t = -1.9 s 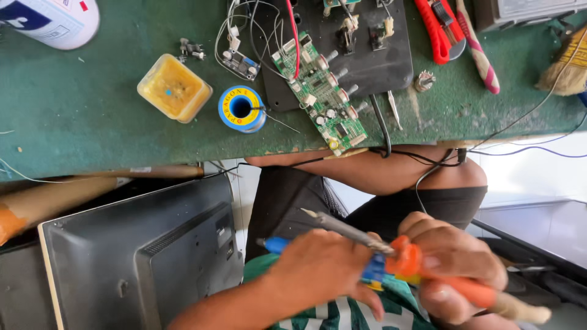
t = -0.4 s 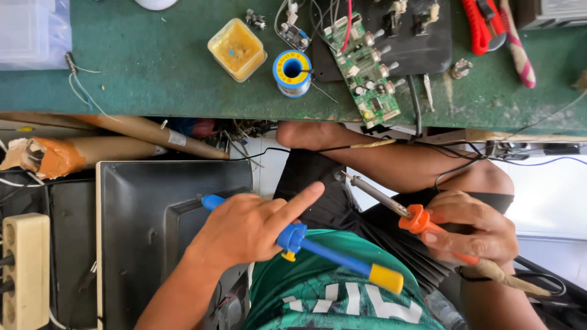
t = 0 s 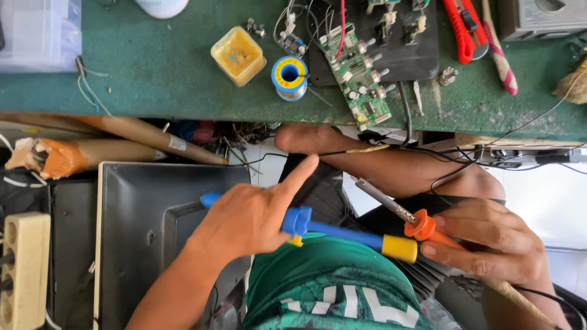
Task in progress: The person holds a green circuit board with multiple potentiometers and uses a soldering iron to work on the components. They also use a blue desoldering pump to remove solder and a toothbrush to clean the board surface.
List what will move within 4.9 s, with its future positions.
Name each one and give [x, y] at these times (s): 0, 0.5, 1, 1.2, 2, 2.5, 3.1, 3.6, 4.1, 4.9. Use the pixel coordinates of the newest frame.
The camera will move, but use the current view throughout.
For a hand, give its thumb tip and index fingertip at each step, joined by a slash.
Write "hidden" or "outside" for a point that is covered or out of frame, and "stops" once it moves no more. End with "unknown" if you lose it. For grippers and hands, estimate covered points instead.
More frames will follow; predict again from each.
orange-handled soldering iron: [421, 225] [423, 230] [428, 201] [431, 205] [440, 204] [471, 212] [438, 189] [431, 183] [421, 123] [431, 110]
blue and yellow desoldering pump: [296, 223] [291, 236] [320, 236] [322, 228] [321, 222] [292, 213] [247, 56] [306, 100] [238, 53] [186, 46]
green circuit board with potentiometers: [356, 76] [356, 76] [356, 76] [356, 76] [356, 76] [356, 76] [356, 76] [356, 76] [356, 76] [369, 87]
left hand: [297, 241]/[307, 160] [284, 252]/[310, 171] [319, 216]/[341, 194] [310, 207]/[344, 186] [318, 237]/[339, 164] [322, 247]/[313, 164] [220, 114]/[272, 9] [335, 97]/[309, 62] [260, 71]/[221, 21] [183, 76]/[176, 36]
right hand: [454, 258]/[427, 249] [444, 249]/[433, 252] [455, 211]/[455, 210] [458, 212]/[453, 211] [463, 220]/[464, 208] [497, 236]/[497, 220] [443, 204]/[456, 195] [432, 198]/[442, 184] [368, 159]/[406, 138] [381, 134]/[422, 126]

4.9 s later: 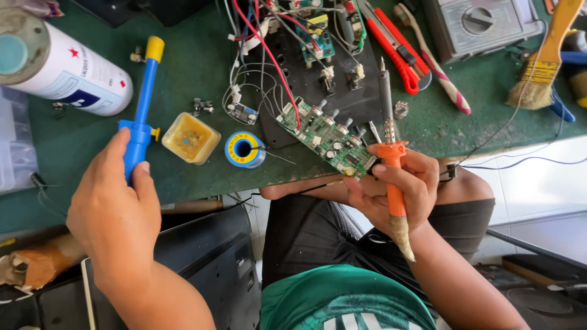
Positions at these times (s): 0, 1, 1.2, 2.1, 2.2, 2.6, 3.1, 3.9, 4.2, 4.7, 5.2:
orange-handled soldering iron: [390, 152] [408, 163] [420, 186] [408, 184] [406, 184] [405, 183] [414, 178] [408, 185] stops
green circuit board with potentiometers: [326, 138] [300, 125] [294, 118] [291, 117] stops
left hand: [139, 167]/[122, 133] [316, 142]/[289, 103] [312, 138]/[286, 104] [308, 133]/[284, 112] [309, 132]/[282, 107] [309, 134]/[282, 109] [303, 137]/[281, 109] stops
right hand: [348, 180]/[383, 171] [396, 215]/[405, 183] [444, 209]/[446, 187] [423, 197]/[422, 189] [422, 197]/[420, 189] [420, 196]/[418, 187] [429, 193]/[429, 179] [418, 193]/[418, 191] [419, 191]/[415, 186] [419, 196]/[420, 189] [420, 196]/[421, 191]

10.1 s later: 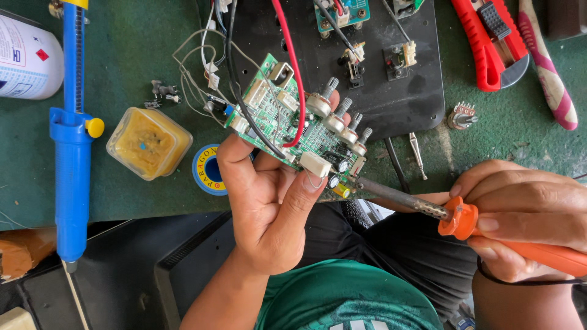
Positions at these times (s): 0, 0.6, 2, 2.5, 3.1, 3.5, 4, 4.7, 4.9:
orange-handled soldering iron: [459, 219] [461, 218] [577, 263] outside [534, 158] [536, 150] [501, 164] [495, 167] [496, 166]
green circuit board with potentiometers: [293, 128] [295, 128] [307, 129] [302, 104] [307, 105] [297, 111] stops
left hand: [316, 176]/[274, 123] [316, 176]/[278, 121] [330, 172]/[279, 87] [338, 141]/[259, 65] [340, 142]/[266, 70] [334, 142]/[257, 75] [336, 140]/[250, 77] [338, 141]/[248, 81] [339, 142]/[245, 82]
right hand: [474, 244]/[479, 230] [477, 240]/[481, 229] [578, 293]/outside outside [577, 176]/outside outside/[579, 142] [572, 184]/[560, 155] [542, 189]/[531, 161] [542, 186]/[532, 159]

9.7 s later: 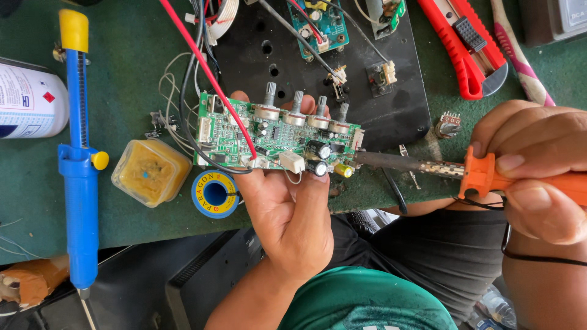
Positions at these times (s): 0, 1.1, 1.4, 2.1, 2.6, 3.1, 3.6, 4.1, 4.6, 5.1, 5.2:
orange-handled soldering iron: [479, 173] [477, 173] [478, 173] [477, 174] [476, 173] [476, 174] [476, 175] [476, 175] [518, 161] [557, 241] [541, 256]
green circuit board with potentiometers: [279, 138] [280, 137] [279, 136] [279, 137] [279, 138] [280, 137] [280, 137] [280, 137] [287, 140] [306, 198] [302, 188]
left hand: [320, 163]/[233, 109] [321, 161]/[235, 107] [321, 162]/[235, 108] [322, 161]/[234, 109] [321, 161]/[236, 107] [320, 161]/[235, 107] [322, 161]/[234, 109] [321, 162]/[235, 108] [320, 171]/[244, 109] [328, 234]/[278, 158] [315, 230]/[243, 166]
right hand: [524, 192]/[513, 167] [524, 189]/[510, 166] [523, 191]/[512, 167] [522, 190]/[510, 168] [521, 190]/[511, 168] [520, 188]/[510, 168] [520, 188]/[507, 169] [518, 187]/[508, 168] [578, 173]/[554, 154] outside outside

